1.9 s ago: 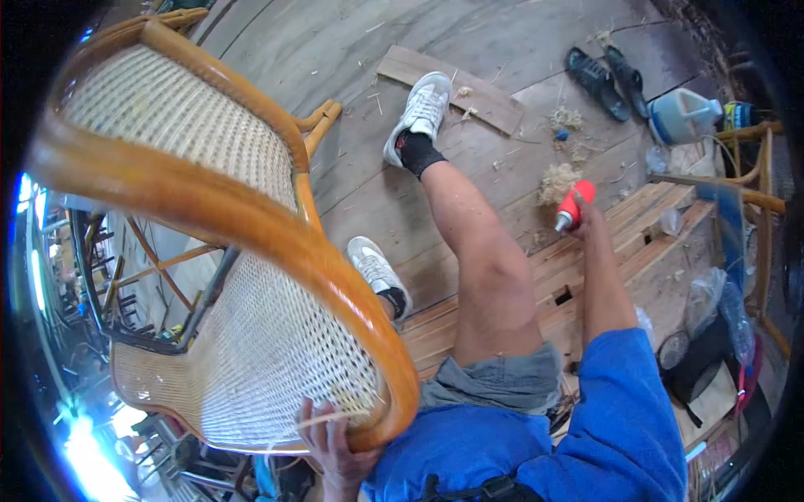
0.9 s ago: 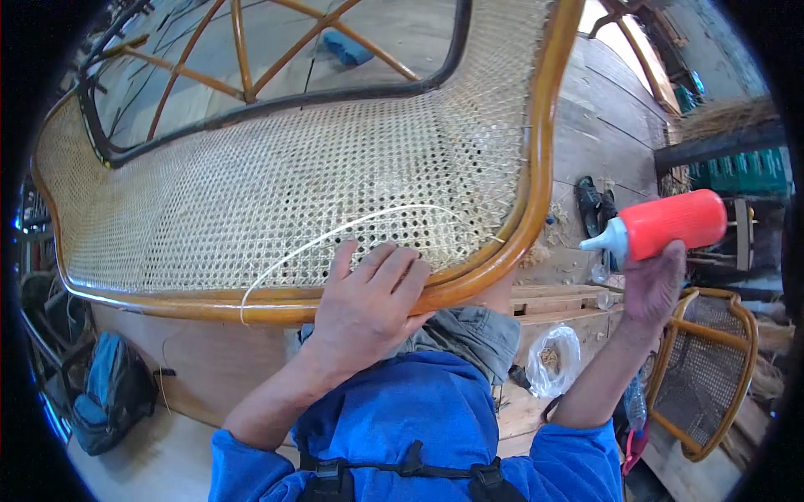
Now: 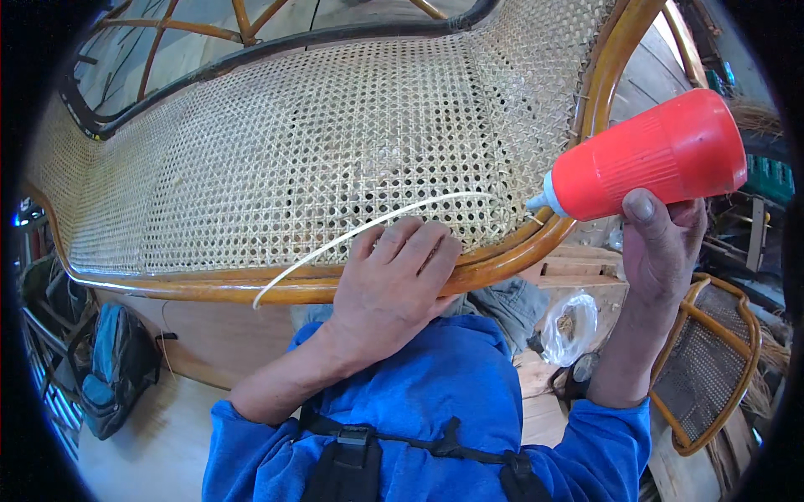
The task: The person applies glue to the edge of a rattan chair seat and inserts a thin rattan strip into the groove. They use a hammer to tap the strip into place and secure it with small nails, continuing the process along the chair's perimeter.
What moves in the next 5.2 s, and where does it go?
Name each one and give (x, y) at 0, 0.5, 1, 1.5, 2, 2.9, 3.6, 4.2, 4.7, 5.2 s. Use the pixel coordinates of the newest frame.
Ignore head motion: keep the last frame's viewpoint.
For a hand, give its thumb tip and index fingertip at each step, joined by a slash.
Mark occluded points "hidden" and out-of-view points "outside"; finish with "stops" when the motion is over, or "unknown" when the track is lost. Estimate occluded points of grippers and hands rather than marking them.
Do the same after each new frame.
red glue squeeze bottle: (643, 158) (632, 176) (621, 179) (603, 184) (604, 184) (636, 207) (606, 196) (669, 208) (627, 190) (604, 153)
wide rattan chair with woven cane back: (295, 113) (286, 130) (284, 121) (277, 133) (265, 146) (270, 138) (276, 142) (274, 145) (282, 141) (291, 138)
thin pale rattan strip: (371, 225) (371, 253) (352, 402) (342, 414) stops
left hand: (447, 295)/(454, 245) (474, 234)/(496, 207) (437, 312)/(449, 296) stops
right hand: (640, 201)/(649, 145) (627, 215)/(644, 163) (603, 225)/(640, 158) (571, 230)/(621, 164) (564, 231)/(621, 162) (607, 241)/(657, 184) (551, 239)/(611, 173) (610, 236)/(675, 177) (585, 227)/(633, 172) (552, 206)/(590, 139)

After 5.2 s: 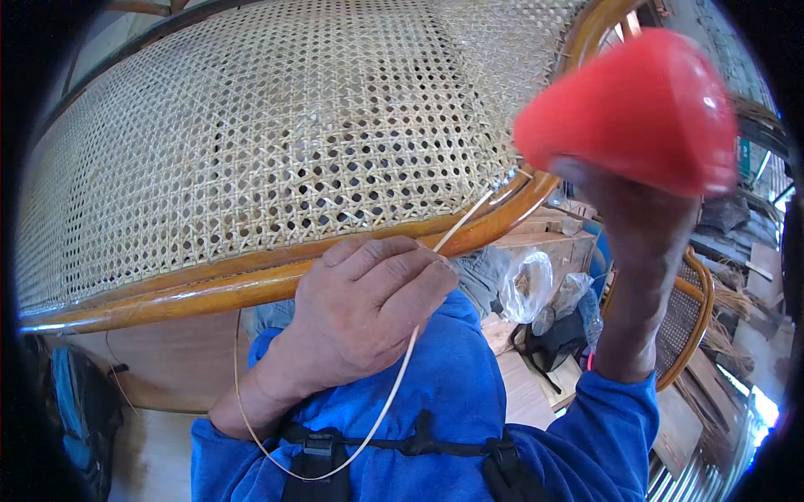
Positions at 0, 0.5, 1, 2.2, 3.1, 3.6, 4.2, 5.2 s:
red glue squeeze bottle: (626, 117) (623, 117) (621, 104) (658, 97) (594, 116) (614, 91) (651, 109) (584, 60)
right hand: (568, 164)/(610, 102) (588, 156)/(620, 105) (566, 146)/(598, 95) (613, 136)/(647, 88) (543, 159)/(578, 75) (576, 139)/(602, 86) (614, 142)/(645, 96) (549, 119)/(570, 56)

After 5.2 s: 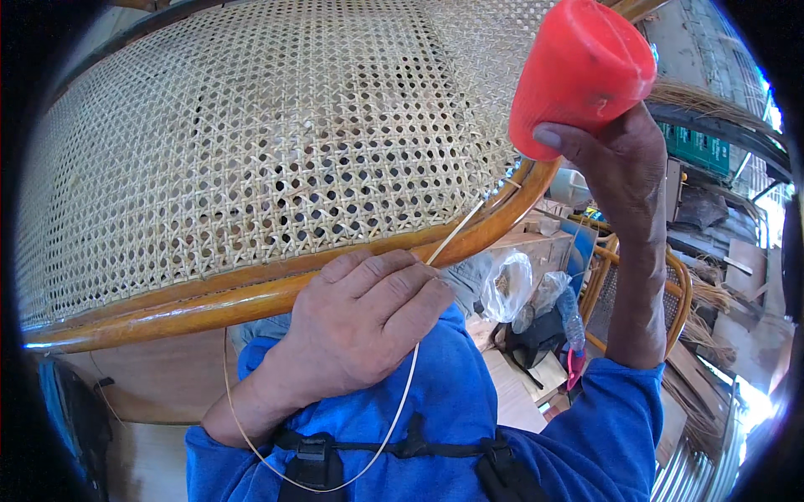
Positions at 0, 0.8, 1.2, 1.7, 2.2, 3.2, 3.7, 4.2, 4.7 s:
red glue squeeze bottle: (578, 78) (607, 84) (521, 64) (623, 80) (590, 80) (616, 74) (586, 63) (634, 78) (581, 57)
right hand: (541, 135)/(563, 72) (573, 115)/(598, 85) (509, 119)/(526, 51) (582, 118)/(612, 76) (554, 125)/(581, 77) (586, 102)/(610, 72) (550, 108)/(574, 63) (596, 108)/(621, 75) (549, 99)/(571, 57)

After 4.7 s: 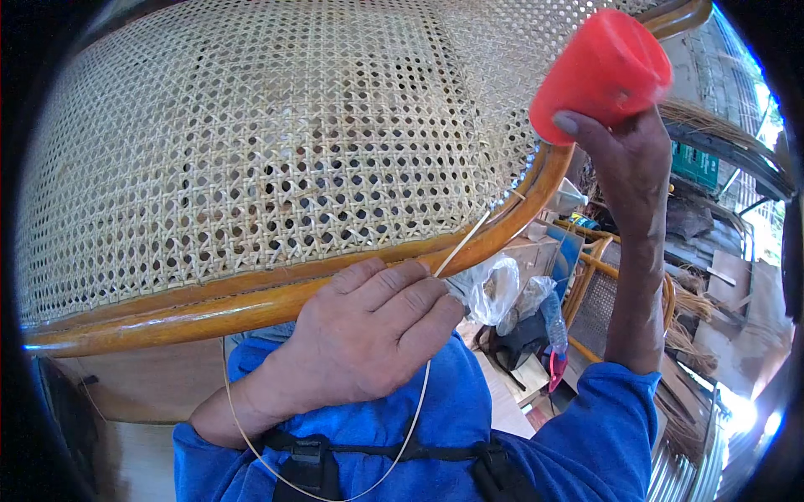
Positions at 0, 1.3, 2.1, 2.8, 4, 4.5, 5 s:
red glue squeeze bottle: (598, 78) (586, 62) (620, 65) (624, 43) (521, 87) (623, 47) (594, 48)
wide rattan chair with woven cane back: (245, 82) (243, 88) (230, 89) stops
right hand: (562, 117)/(586, 76) (555, 102)/(575, 60) (588, 103)/(615, 65) (591, 77)/(615, 48) (531, 117)/(539, 58) (600, 75)/(620, 47) (566, 89)/(583, 45)

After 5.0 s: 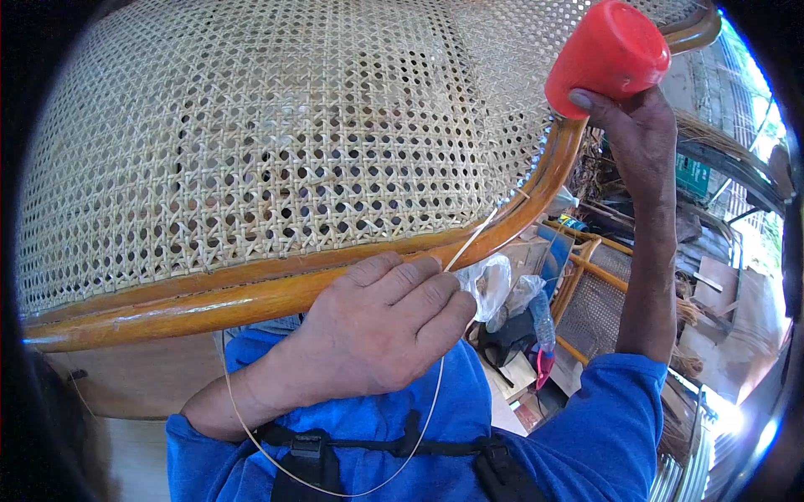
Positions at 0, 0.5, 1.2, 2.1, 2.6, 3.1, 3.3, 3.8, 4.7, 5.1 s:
red glue squeeze bottle: (605, 60) (655, 66) (603, 70) (608, 48) (619, 39) (593, 40) (577, 46) (663, 46) (612, 43) (608, 52)
wide rattan chair with woven cane back: (249, 73) (247, 77) (255, 75) (231, 85) (239, 83) (247, 78) (250, 79) (247, 78) (253, 80) (256, 81)
right hand: (576, 97)/(595, 56) (619, 99)/(642, 62) (573, 109)/(589, 65) (586, 85)/(596, 45) (593, 70)/(616, 36) (569, 78)/(591, 39) (563, 86)/(577, 37) (641, 70)/(660, 45) (587, 77)/(608, 45) (583, 88)/(607, 56)

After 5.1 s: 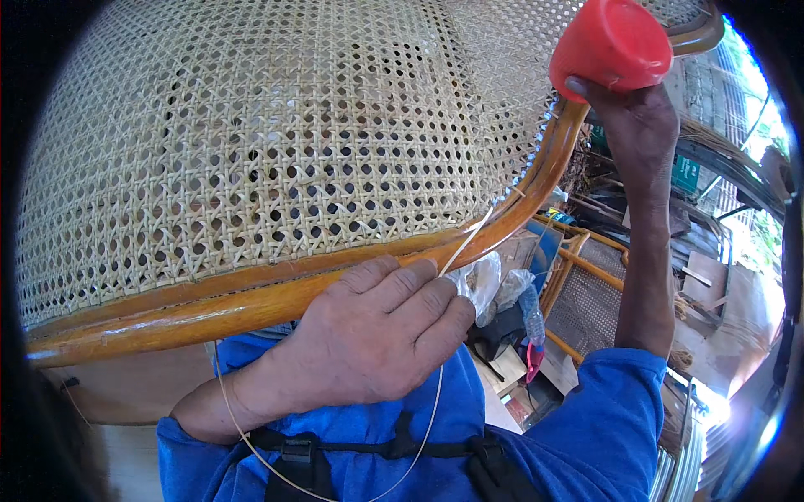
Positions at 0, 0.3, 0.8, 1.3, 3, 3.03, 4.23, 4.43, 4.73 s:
red glue squeeze bottle: (608, 49) (677, 54) (631, 50) (641, 49) (470, 180) (461, 182) (471, 195) stops
wide rattan chair with woven cane back: (241, 73) (234, 72) (239, 71) (244, 71) (344, 25) (350, 12) (239, 39) stops
thin pale rattan strip: (410, 469) (408, 469) (409, 469) (408, 470) (383, 287) (378, 271) (172, 198) (101, 156) hidden
left hand: (435, 330)/(451, 306) (437, 330)/(453, 306) (435, 330)/(453, 308) (435, 330)/(453, 307) (416, 288)/(404, 239) (412, 288)/(396, 237) unknown
right hand: (581, 84)/(606, 52) (652, 67)/(667, 46) (603, 77)/(627, 52) (611, 74)/(640, 54) (471, 178)/(475, 180) (460, 179)/(466, 182) (530, 187)/(525, 179) (526, 201)/(522, 193) (510, 223)/(504, 214)

